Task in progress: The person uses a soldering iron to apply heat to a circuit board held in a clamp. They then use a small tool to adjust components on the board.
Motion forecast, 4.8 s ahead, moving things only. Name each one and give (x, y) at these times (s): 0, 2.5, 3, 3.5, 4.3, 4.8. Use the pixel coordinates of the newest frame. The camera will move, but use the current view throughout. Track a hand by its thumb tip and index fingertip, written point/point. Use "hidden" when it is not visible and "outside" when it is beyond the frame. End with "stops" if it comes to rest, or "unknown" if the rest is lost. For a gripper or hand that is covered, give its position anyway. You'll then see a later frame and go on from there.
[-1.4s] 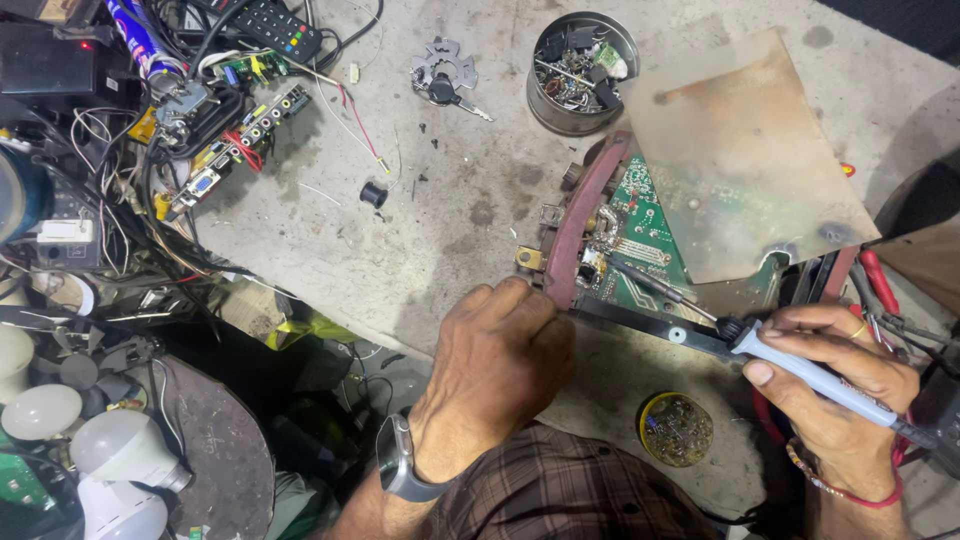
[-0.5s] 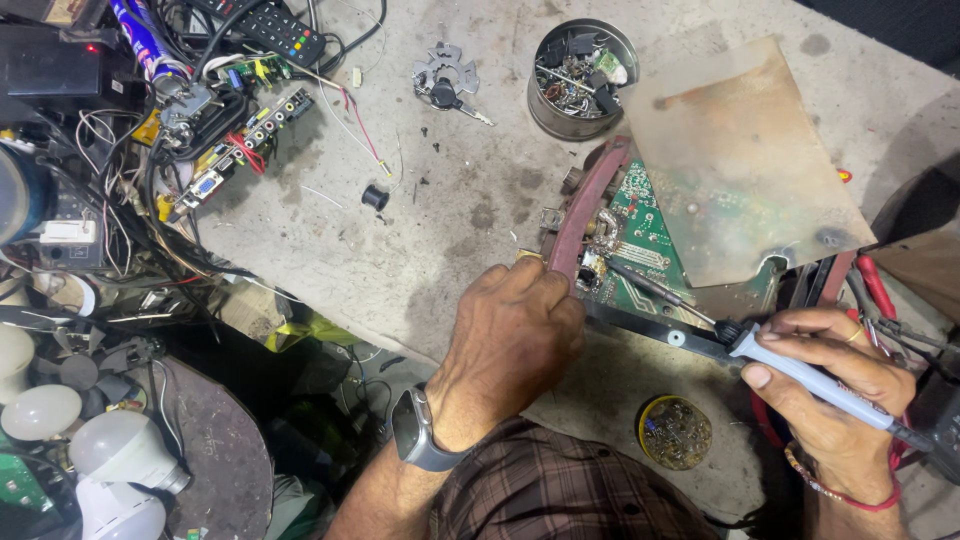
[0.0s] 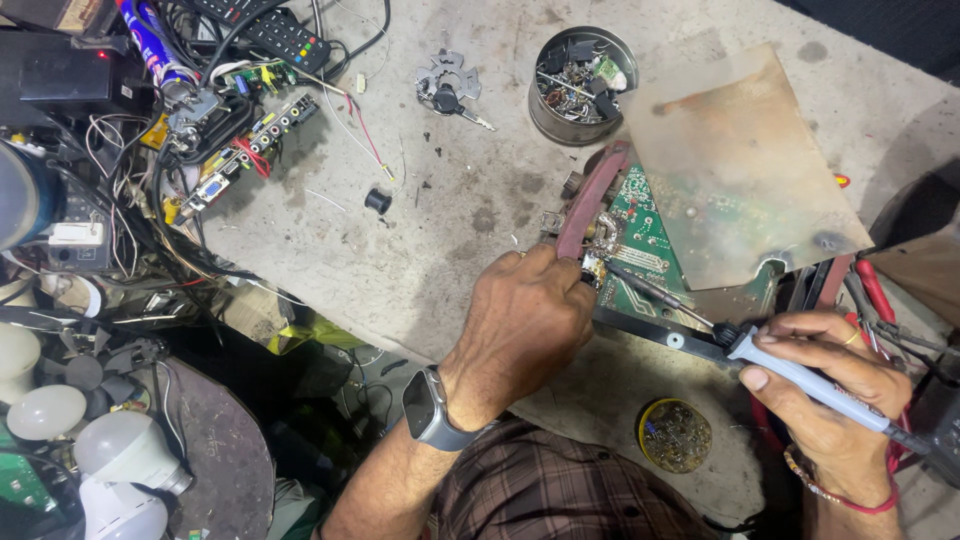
soldering iron with light blue handle: (762, 357) (773, 336) (774, 330) (757, 343) (745, 374) (678, 431)
right hand: (745, 371)/(764, 343) (760, 361)/(781, 340) (760, 355)/(778, 349) (743, 361)/(755, 356) (738, 388)/(751, 369) (661, 435)/(689, 415)

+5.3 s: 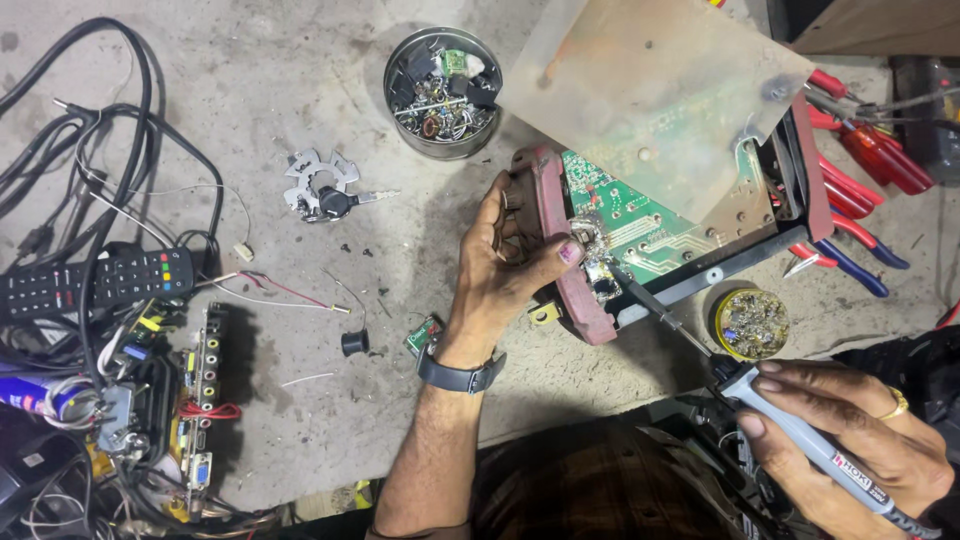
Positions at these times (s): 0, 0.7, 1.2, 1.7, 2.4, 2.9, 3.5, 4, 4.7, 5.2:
soldering iron with light blue handle: (753, 393) (750, 407) (756, 407) (750, 398) (748, 402) (742, 398) (747, 391) (747, 391) (759, 392) (771, 378)
right hand: (741, 414)/(765, 397) (748, 414)/(778, 393) (753, 414)/(778, 392) (748, 407)/(774, 387) (746, 409)/(770, 393) (742, 410)/(765, 393) (746, 405)/(770, 388) (742, 405)/(765, 386) (754, 410)/(776, 384) (758, 392)/(783, 366)

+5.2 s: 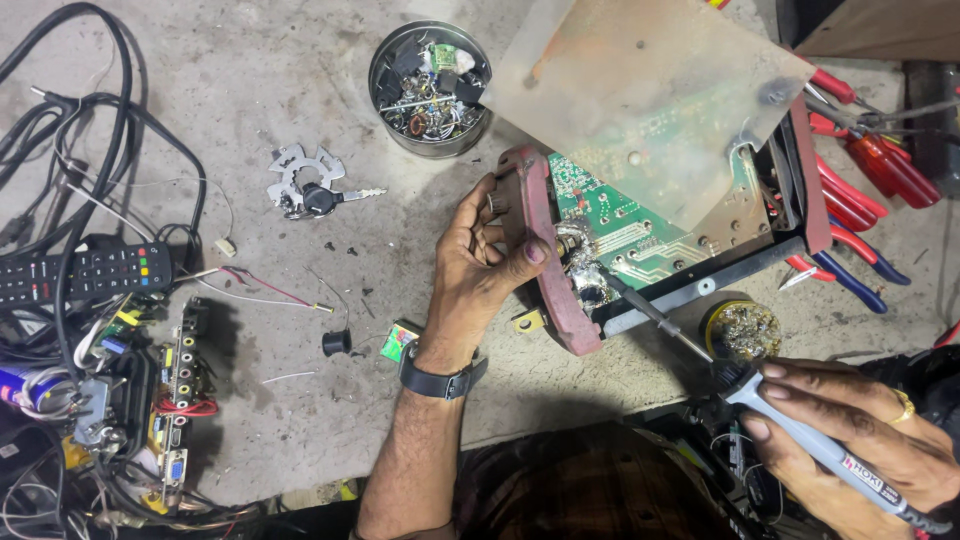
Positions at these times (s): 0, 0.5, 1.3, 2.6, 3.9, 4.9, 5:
soldering iron with light blue handle: (754, 395) (763, 358) (814, 175) (800, 338) (792, 344) stops
right hand: (740, 408)/(767, 383) (784, 387)/(805, 360) (832, 194)/(838, 167) (798, 346)/(814, 344) (803, 348)/(811, 357) (790, 363)/(813, 343) (791, 359)/(813, 338)

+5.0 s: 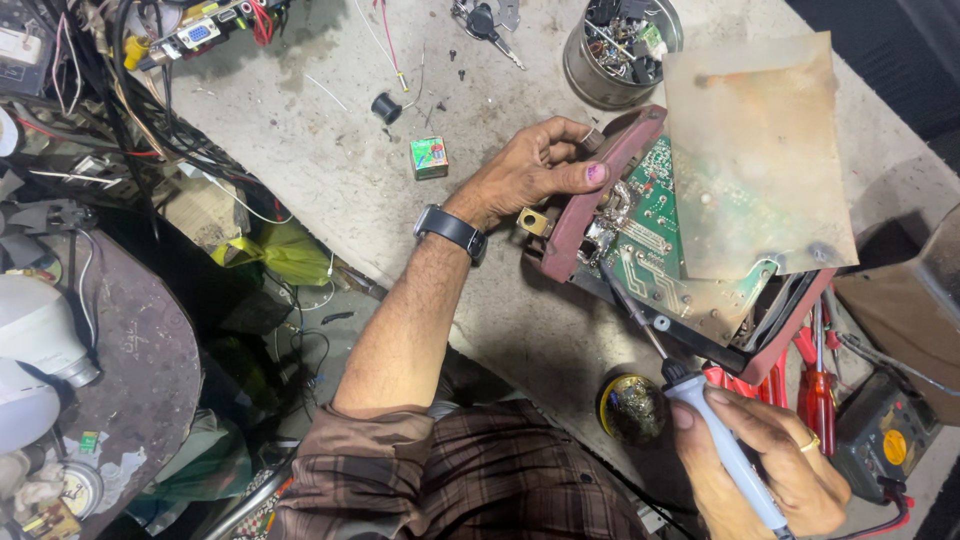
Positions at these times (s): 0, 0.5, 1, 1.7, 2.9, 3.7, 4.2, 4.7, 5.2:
soldering iron with light blue handle: (691, 395) (694, 393) (685, 395) (678, 397) (769, 340) (803, 279) (821, 254) (822, 248) (809, 273)
right hand: (680, 407)/(713, 396) (684, 405)/(718, 397) (675, 407)/(707, 399) (670, 411)/(706, 402) (775, 357)/(779, 336) (824, 300)/(838, 274) (848, 273)/(859, 253) (846, 266)/(857, 243) (828, 298)/(849, 281)

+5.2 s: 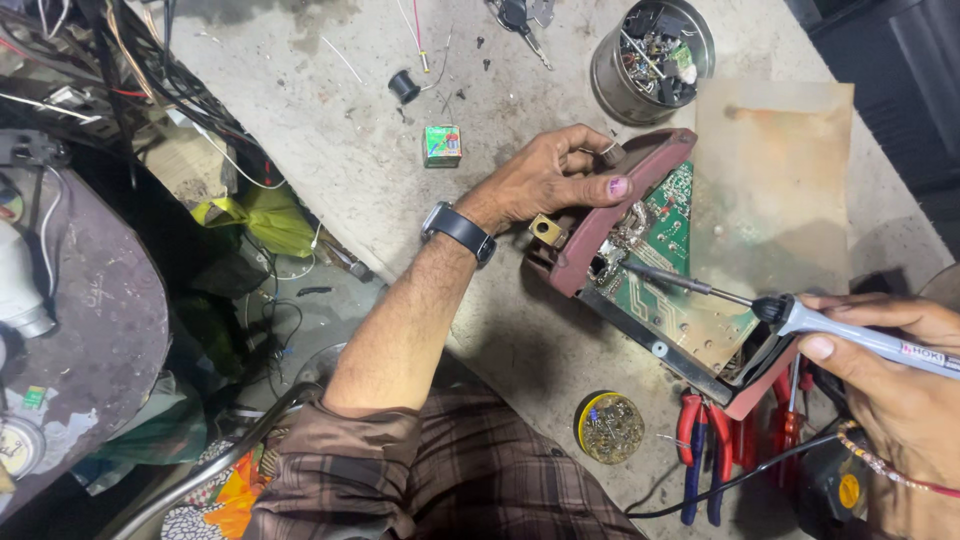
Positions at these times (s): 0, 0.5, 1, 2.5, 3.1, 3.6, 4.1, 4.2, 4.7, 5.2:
soldering iron with light blue handle: (802, 318) (721, 425) (675, 468) (693, 477) (682, 489) (695, 497) (679, 491) (674, 491) (668, 477) (672, 471)
left hand: (616, 190)/(614, 153) (628, 196)/(620, 150) (662, 226)/(642, 161) (678, 226)/(651, 161) (670, 220)/(646, 162) stops
right hand: (817, 345)/(840, 332) (710, 450)/(755, 434) (659, 488)/(714, 481) (666, 502)/(733, 491) (659, 513)/(725, 510) (651, 519)/(742, 517) (646, 518)/(725, 512) (640, 519)/(715, 511) (643, 504)/(712, 499) (640, 511)/(714, 502)

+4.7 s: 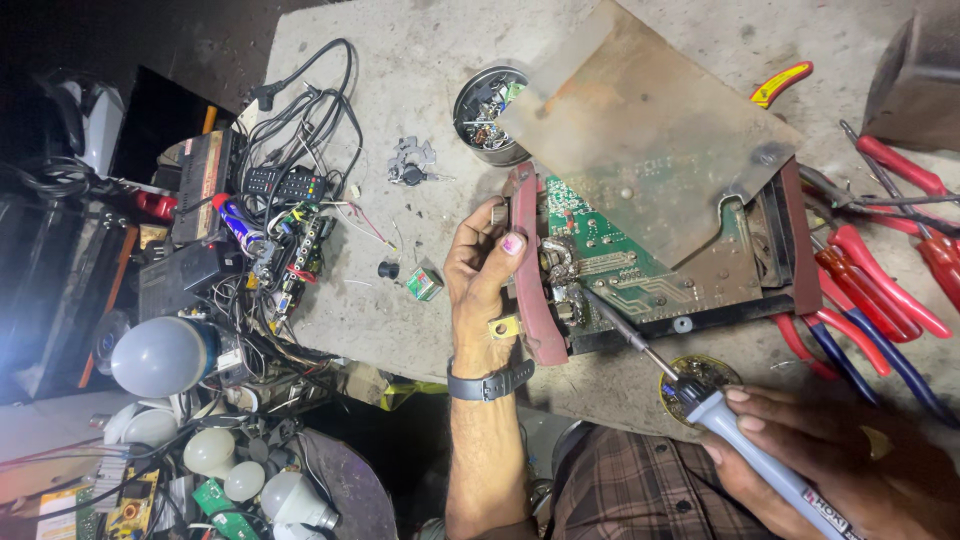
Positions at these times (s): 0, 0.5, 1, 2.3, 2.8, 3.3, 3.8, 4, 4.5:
soldering iron with light blue handle: (718, 415) (714, 409) (720, 410) (709, 418) (706, 416) (711, 419) (704, 425) stops
right hand: (726, 453)/(758, 415) (725, 462)/(754, 419) (730, 472)/(753, 418) (710, 460)/(740, 414) (709, 454)/(739, 412) (699, 457)/(737, 417) (704, 473)/(725, 424) (705, 490)/(723, 447) (720, 492)/(740, 439)

